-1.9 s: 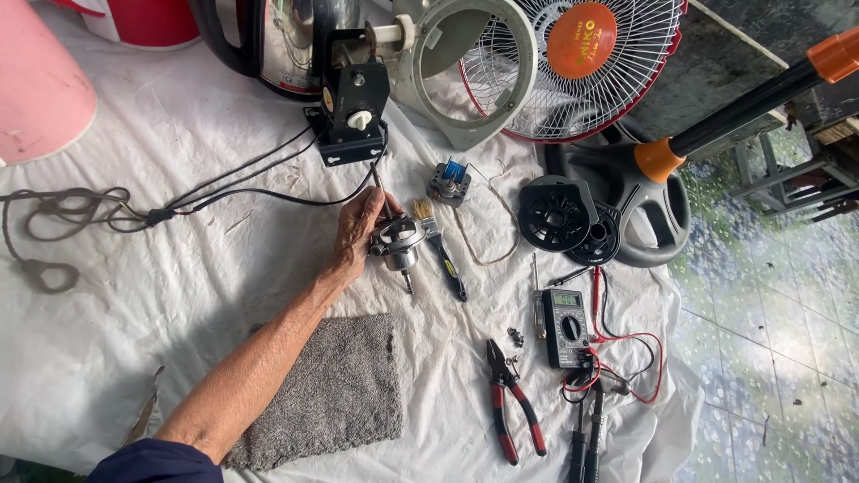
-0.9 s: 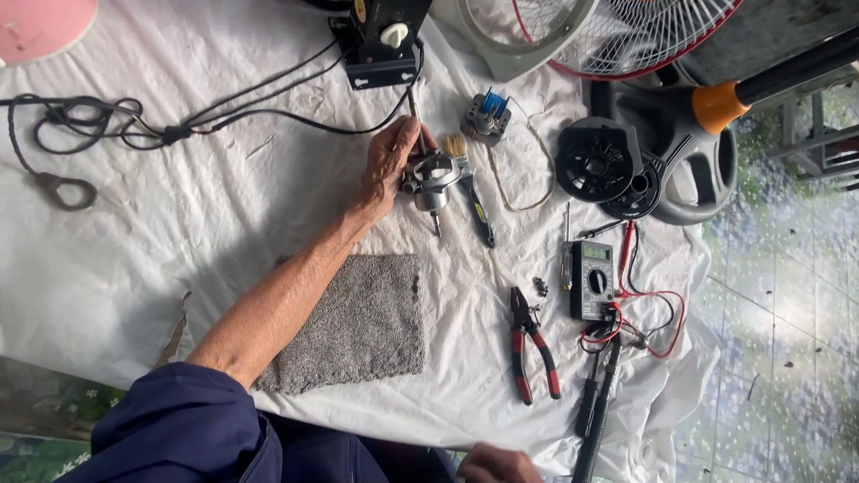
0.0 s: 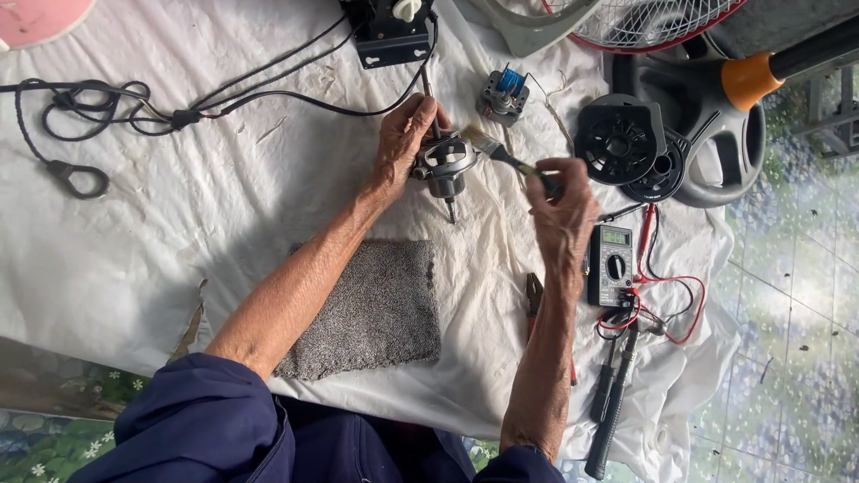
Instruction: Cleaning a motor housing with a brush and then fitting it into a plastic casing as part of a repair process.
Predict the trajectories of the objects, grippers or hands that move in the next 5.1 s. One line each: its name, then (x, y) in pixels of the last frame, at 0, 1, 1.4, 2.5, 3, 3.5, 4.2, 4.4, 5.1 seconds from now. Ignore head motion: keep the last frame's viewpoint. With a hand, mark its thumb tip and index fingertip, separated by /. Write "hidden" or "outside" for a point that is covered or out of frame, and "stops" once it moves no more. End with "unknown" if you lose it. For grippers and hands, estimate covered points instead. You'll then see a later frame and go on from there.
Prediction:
silver motor housing with rotor shaft: (444, 164) (445, 165) (457, 157) (451, 165) (446, 161) (444, 167) (431, 141) stops
small paintbrush with dark handle: (511, 161) (510, 114) (492, 134) (545, 142) (533, 156) (518, 153) (515, 155) (501, 149) (532, 149)
left hand: (430, 102)/(441, 124) (435, 108)/(446, 127) (454, 106)/(466, 108) (445, 111)/(457, 125) (440, 109)/(451, 125) (441, 109)/(447, 127) (406, 88)/(422, 108) stops
right hand: (534, 174)/(545, 165) (520, 120)/(519, 112) (511, 146)/(506, 137) (591, 138)/(571, 138) (545, 155)/(545, 158) (535, 145)/(539, 150) (537, 142)/(536, 148) (508, 141)/(514, 147) (564, 158)/(554, 150)

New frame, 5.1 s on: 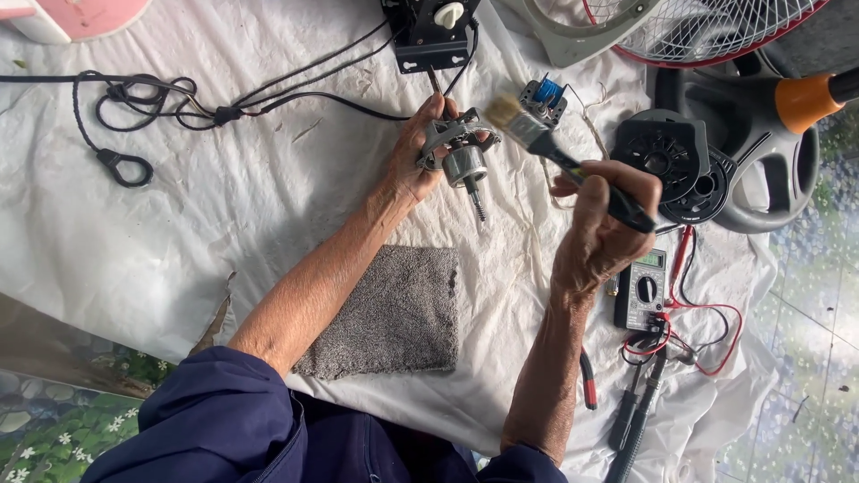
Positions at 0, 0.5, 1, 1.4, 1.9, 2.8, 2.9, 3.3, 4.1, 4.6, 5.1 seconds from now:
small paintbrush with dark handle: (565, 161) (551, 178) (518, 164) (538, 169) (549, 178) (522, 202) (561, 202) (553, 201) (511, 211) (482, 258) (482, 258)
left hand: (434, 89)/(449, 109) (433, 89)/(450, 112) (439, 89)/(452, 111) (439, 90)/(453, 110) (436, 89)/(451, 109) (435, 84)/(451, 104) (436, 85)/(452, 105) (447, 91)/(461, 112) (450, 95)/(463, 116) (451, 104)/(463, 118) (455, 102)/(466, 119)
right hand: (598, 172)/(588, 163) (587, 171)/(584, 170) (521, 153)/(535, 164) (559, 151)/(555, 169) (580, 156)/(584, 174) (513, 215)/(508, 203) (567, 214)/(563, 206) (586, 201)/(594, 199) (527, 234)/(517, 216) (457, 198)/(500, 164) (452, 186)/(483, 162)

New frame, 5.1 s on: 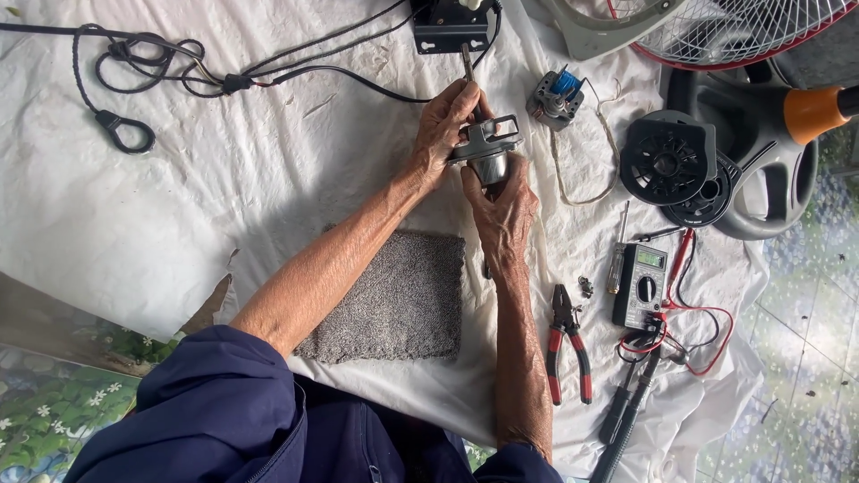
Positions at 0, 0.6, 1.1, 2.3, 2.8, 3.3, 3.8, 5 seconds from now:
right hand: (464, 176)/(496, 154) (514, 159)/(512, 150) (532, 162)/(519, 156) stops

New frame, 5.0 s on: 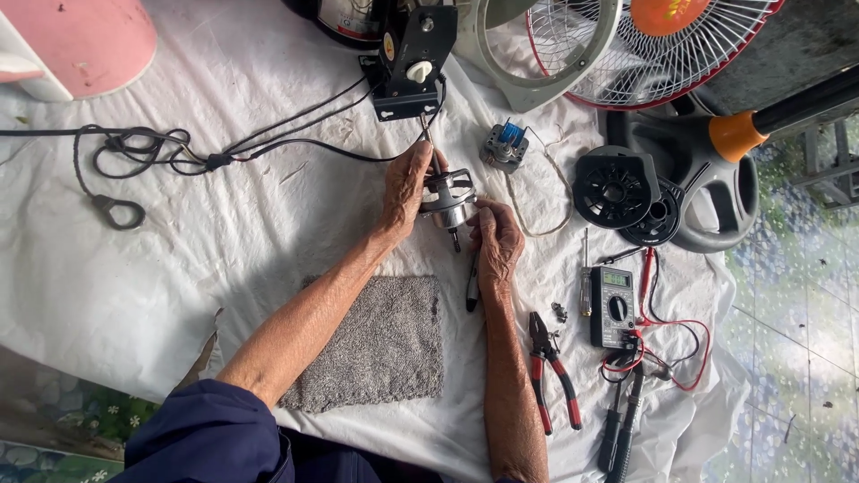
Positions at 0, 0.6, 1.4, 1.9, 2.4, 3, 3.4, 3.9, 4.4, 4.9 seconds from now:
silver motor housing with rotor shaft: (447, 197) (448, 203) (470, 176) (464, 138) (456, 144) (464, 144) (470, 147) (470, 147) (469, 145) (469, 138)
motor stator with blue part and wires: (506, 146) (506, 146) (506, 146) (506, 146) (506, 146) (510, 144) (527, 159) stops
left hand: (428, 147)/(445, 169) (411, 135)/(444, 156) (417, 142)/(439, 145) (415, 148)/(436, 145) (428, 150)/(429, 140) (434, 152)/(433, 140) (433, 155)/(442, 154) stops
right hand: (487, 208)/(479, 204) (428, 229)/(460, 213) (451, 197)/(474, 198) (443, 149)/(468, 157) (506, 171)/(525, 157) (478, 162)/(521, 111) (500, 171)/(544, 127) (507, 176)/(532, 155) (452, 185)/(471, 188) (463, 179)/(466, 179)

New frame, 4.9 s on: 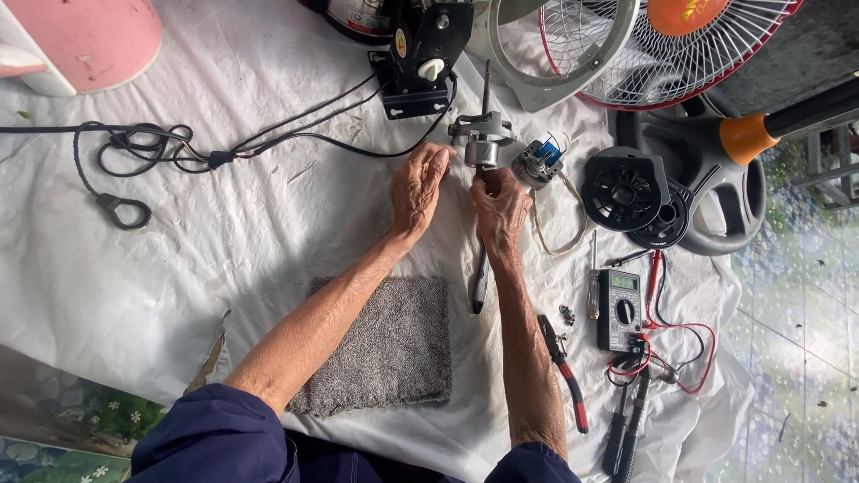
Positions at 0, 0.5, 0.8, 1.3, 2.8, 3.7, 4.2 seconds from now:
silver motor housing with rotor shaft: (482, 137) (492, 139) (495, 144) (504, 144) stops
left hand: (441, 152)/(451, 155) (407, 128)/(457, 134) (410, 132)/(457, 137) (432, 145)/(461, 146) (495, 281)/(498, 242) (370, 390)/(389, 334) (342, 411)/(363, 352)
right hand: (474, 177)/(477, 177) (499, 175)/(504, 178) (503, 184)/(509, 177) (433, 287)/(438, 263) (479, 282)/(475, 243) (441, 281)/(449, 276) (438, 280)/(446, 276)

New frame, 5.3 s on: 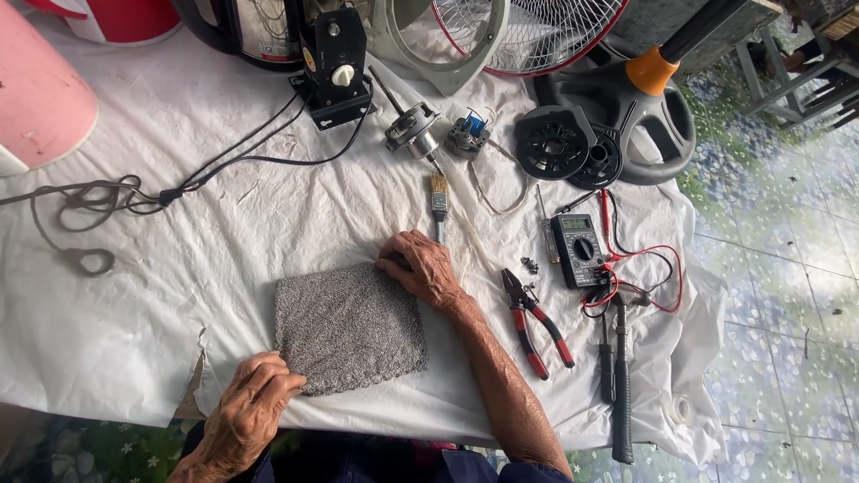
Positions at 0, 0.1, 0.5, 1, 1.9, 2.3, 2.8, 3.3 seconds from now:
left hand: (300, 393)/(299, 385) (298, 391)/(299, 385) (308, 397)/(292, 399) (317, 409)/(311, 362) (318, 386)/(326, 316) (285, 400)/(292, 335) (337, 389)/(355, 324) (181, 289)/(310, 259)
right hand: (379, 265)/(385, 259) (379, 265)/(385, 259) (380, 264)/(387, 259) (381, 257)/(388, 256) (382, 359)/(379, 306) (398, 382)/(400, 330) (399, 381)/(400, 332) (397, 387)/(395, 338)

